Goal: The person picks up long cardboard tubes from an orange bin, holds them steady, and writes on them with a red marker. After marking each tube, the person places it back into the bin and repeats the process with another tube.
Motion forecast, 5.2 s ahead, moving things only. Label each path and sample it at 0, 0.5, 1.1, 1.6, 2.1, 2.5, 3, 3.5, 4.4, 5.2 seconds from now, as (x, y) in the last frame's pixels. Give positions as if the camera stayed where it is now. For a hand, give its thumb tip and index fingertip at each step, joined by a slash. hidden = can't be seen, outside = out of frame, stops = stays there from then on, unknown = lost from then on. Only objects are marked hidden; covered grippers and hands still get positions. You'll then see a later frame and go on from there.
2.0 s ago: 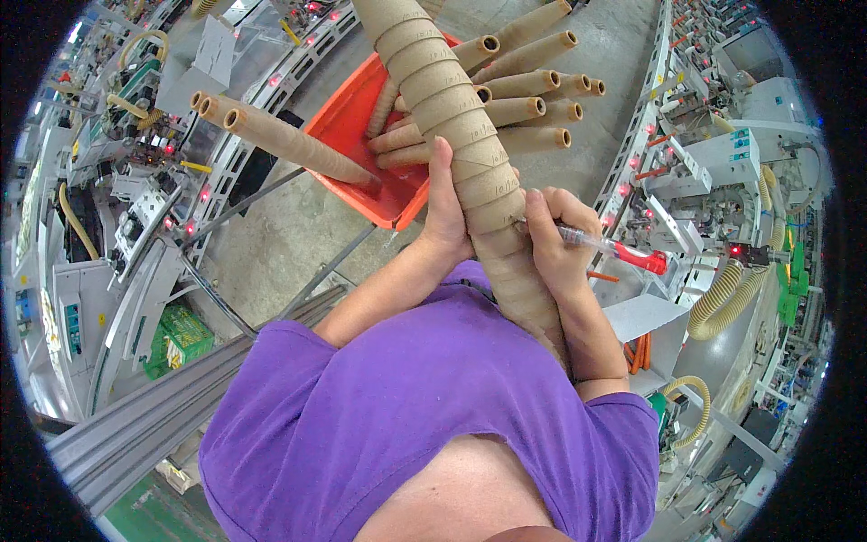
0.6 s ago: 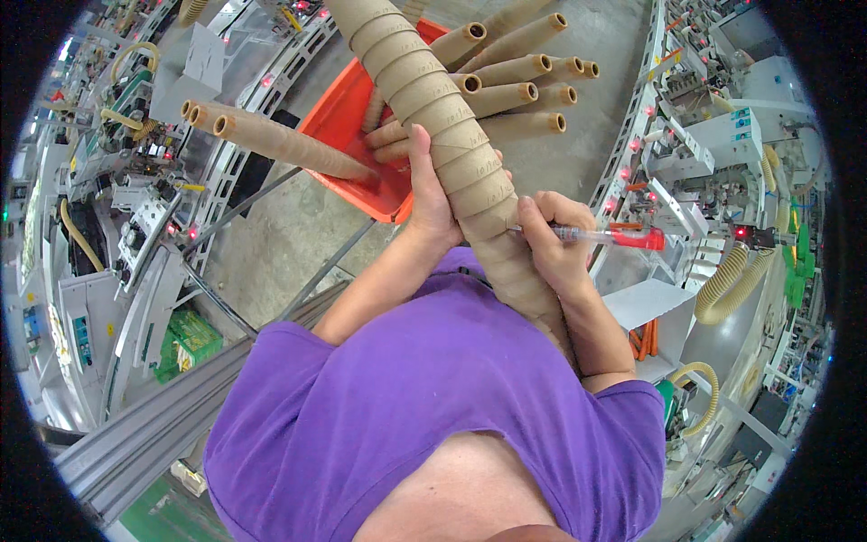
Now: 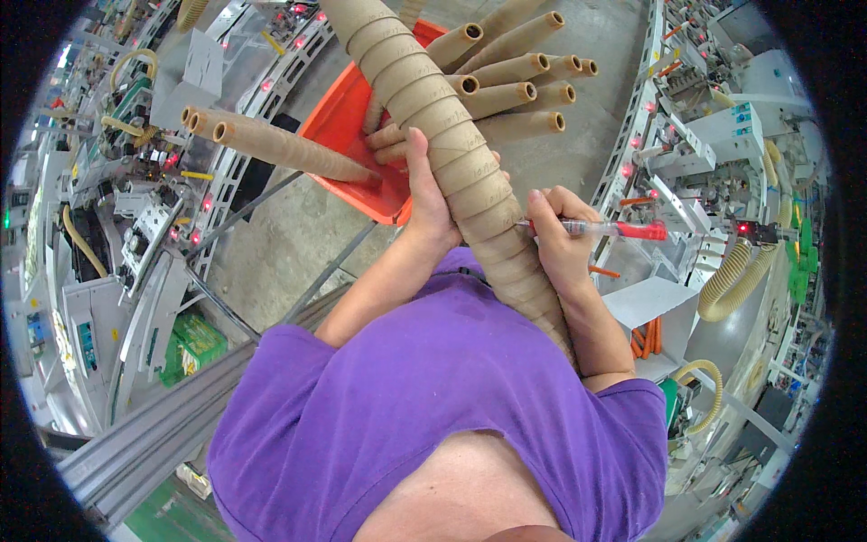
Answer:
long tube of stacked cardboard cones: (467, 169) (465, 172) (459, 168) (452, 168) (453, 165) (453, 167) (449, 168) (447, 167) (444, 171) (442, 173)
red marker pen: (595, 228) (596, 222) (587, 231) (584, 224) (589, 221) (590, 210) (580, 234) stops
left hand: (399, 130)/(480, 141) (394, 131)/(478, 143) (377, 105)/(458, 114) (368, 107)/(451, 116) (369, 108)/(452, 114) (368, 110)/(450, 115) (359, 95)/(440, 105) (357, 97)/(432, 104) (344, 91)/(422, 97) (342, 92)/(416, 96)
right hand: (532, 192)/(542, 224) (536, 187)/(542, 220) (517, 192)/(532, 223) (513, 187)/(527, 221) (522, 181)/(534, 216) (527, 176)/(534, 211) (508, 201)/(528, 231) (517, 192)/(531, 225) (508, 209)/(529, 239) (514, 198)/(528, 230)

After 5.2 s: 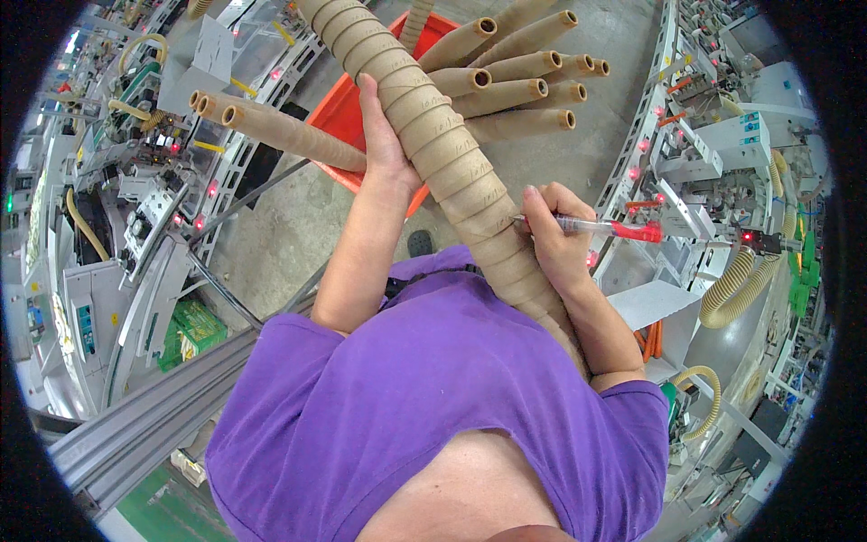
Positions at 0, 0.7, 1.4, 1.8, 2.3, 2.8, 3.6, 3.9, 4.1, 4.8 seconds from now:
red marker pen: (592, 226) (593, 214) (583, 237) (586, 229) (590, 221) (582, 249) (589, 234) (590, 237) (589, 237) (599, 242)
left hand: (356, 77)/(430, 85) (352, 77)/(427, 85) (345, 74)/(418, 80) (347, 75)/(418, 81) (345, 76)/(417, 84) (340, 75)/(408, 83) (339, 75)/(407, 80) (340, 75)/(408, 80) (338, 76)/(407, 81) (335, 73)/(400, 77)
right hand: (525, 190)/(538, 223) (530, 180)/(540, 214) (518, 205)/(538, 235) (523, 196)/(536, 229) (527, 192)/(538, 224) (508, 225)/(530, 246) (526, 208)/(541, 241) (525, 209)/(538, 241) (525, 211)/(538, 244) (532, 208)/(543, 236)

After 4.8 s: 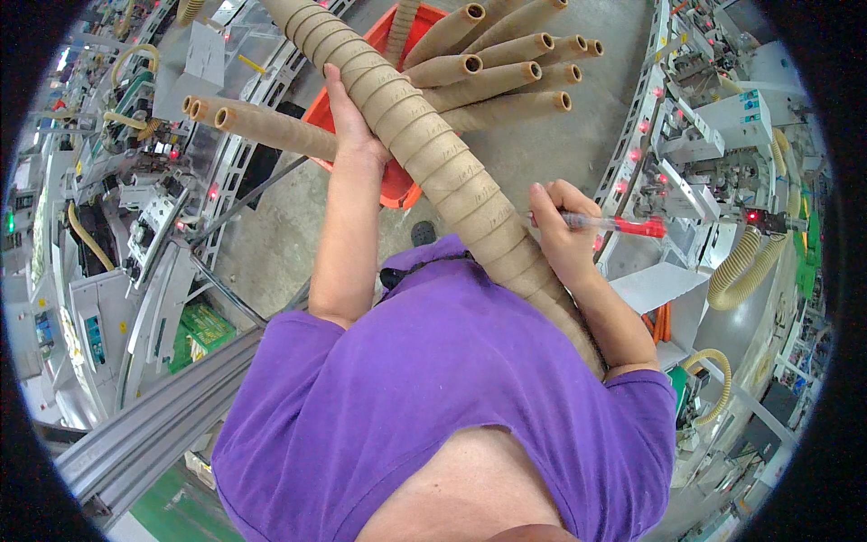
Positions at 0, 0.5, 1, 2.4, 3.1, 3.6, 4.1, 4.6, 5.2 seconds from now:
red marker pen: (599, 222) (583, 233) (588, 220) (588, 233) (592, 227) (591, 246) (590, 249) (594, 240) (603, 246)
left hand: (321, 68)/(388, 67) (324, 62)/(384, 66) (323, 67)/(381, 68) (322, 68)/(374, 70) stops
right hand: (528, 190)/(541, 219) (514, 208)/(534, 235) (522, 194)/(538, 226) (522, 214)/(544, 240) (528, 207)/(541, 236) (521, 228)/(538, 250) (526, 227)/(548, 252) (527, 222)/(543, 247) (539, 222)/(553, 249)

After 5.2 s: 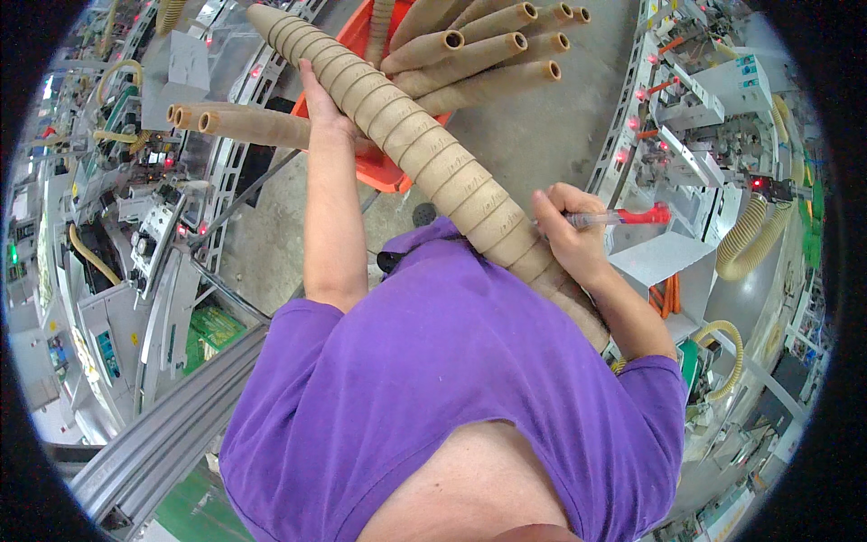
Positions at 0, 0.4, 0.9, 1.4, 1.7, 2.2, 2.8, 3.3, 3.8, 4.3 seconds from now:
red marker pen: (603, 218) (599, 236) (601, 223) (604, 213) (609, 221) (607, 243) (608, 238) stops
right hand: (533, 197)/(551, 224) (529, 221)/(552, 238) (535, 207)/(553, 231) (543, 200)/(556, 231) (548, 197)/(560, 227) (538, 230)/(561, 251) (543, 224)/(563, 245) (542, 215)/(561, 244) (535, 217)/(546, 240) (545, 215)/(553, 243)

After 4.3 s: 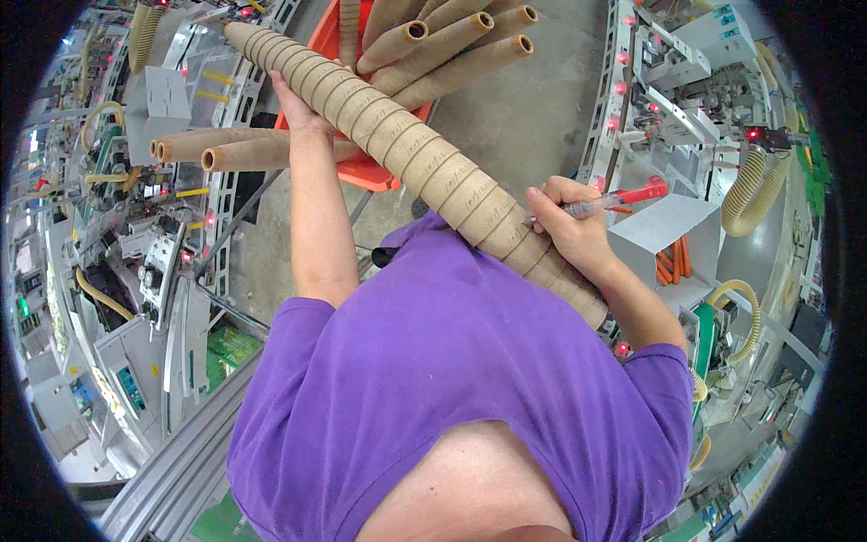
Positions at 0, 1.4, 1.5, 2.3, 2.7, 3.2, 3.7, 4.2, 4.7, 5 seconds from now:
long tube of stacked cardboard cones: (400, 141) (398, 148) (398, 148) (395, 152) (395, 153) (393, 154) (391, 153) (387, 148) stops
red marker pen: (600, 203) (613, 212) (617, 211) (621, 234) (620, 234) (622, 223) (632, 234) (627, 246) (627, 237) (630, 230)
right hand: (530, 195)/(543, 222) (547, 210)/(568, 235) (547, 210)/(567, 235) (549, 235)/(572, 252) (552, 229)/(572, 251) (557, 220)/(574, 248) (564, 229)/(579, 255) (557, 243)/(578, 264) (561, 228)/(577, 254) (565, 224)/(584, 251)

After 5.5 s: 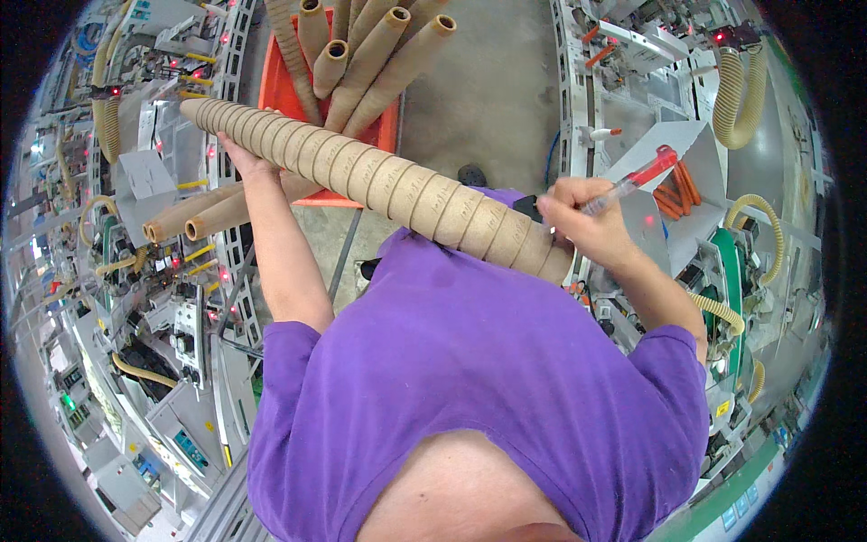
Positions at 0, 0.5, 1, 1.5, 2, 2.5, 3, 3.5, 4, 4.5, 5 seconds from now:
long tube of stacked cardboard cones: (349, 168) (346, 166) (345, 166) (345, 167) (345, 168) (346, 168) (342, 166) (342, 168) (342, 168) (344, 167) (284, 144)
red marker pen: (616, 192) (616, 208) (613, 199) (611, 200) (607, 194) (609, 184) (630, 221) (632, 216) (631, 215) (628, 205) (585, 206)
left hand: (217, 136)/(258, 108) (216, 132)/(256, 106) (217, 135)/(254, 108) (217, 135)/(256, 108) (218, 133)/(258, 108) (221, 132)/(254, 106) (217, 128)/(253, 102) (218, 128)/(255, 103) (217, 128)/(252, 102) (221, 122)/(253, 99) (154, 161)/(181, 124)
right hand: (537, 205)/(566, 224) (537, 220)/(568, 237) (539, 209)/(567, 231) (536, 210)/(564, 232) (536, 213)/(565, 235) (537, 199)/(564, 223) (553, 227)/(583, 244) (554, 222)/(581, 239) (557, 221)/(586, 236) (559, 213)/(585, 232) (521, 182)/(511, 190)

